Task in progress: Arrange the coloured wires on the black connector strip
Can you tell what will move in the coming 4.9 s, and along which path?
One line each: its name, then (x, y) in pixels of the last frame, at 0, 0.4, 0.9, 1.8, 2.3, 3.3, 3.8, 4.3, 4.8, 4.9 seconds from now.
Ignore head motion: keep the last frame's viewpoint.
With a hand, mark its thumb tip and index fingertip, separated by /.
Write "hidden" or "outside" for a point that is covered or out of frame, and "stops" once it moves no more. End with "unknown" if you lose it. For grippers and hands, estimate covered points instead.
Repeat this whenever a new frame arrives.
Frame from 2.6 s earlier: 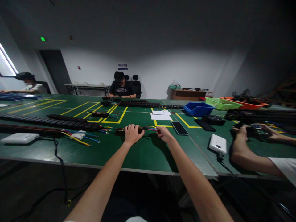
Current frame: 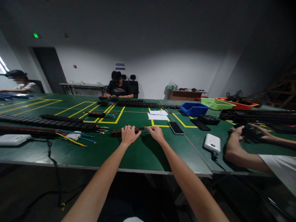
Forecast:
right hand: (148, 127)/(151, 134) (148, 128)/(150, 134) (148, 128)/(150, 133) (150, 121)/(149, 130) (149, 123)/(150, 131) (151, 123)/(148, 129) (150, 125)/(148, 127) (154, 123)/(150, 126) stops

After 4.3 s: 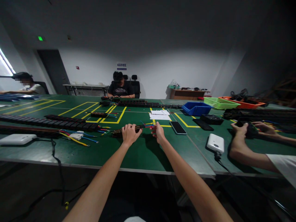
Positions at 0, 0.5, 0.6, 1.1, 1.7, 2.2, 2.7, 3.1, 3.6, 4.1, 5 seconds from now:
right hand: (156, 123)/(152, 126) (154, 123)/(153, 126) (155, 123)/(153, 126) (156, 125)/(155, 126) (154, 127)/(155, 128) (154, 128)/(154, 128) (156, 127)/(157, 131) (154, 126)/(154, 129) (156, 127)/(157, 132) (155, 126)/(156, 129) unknown

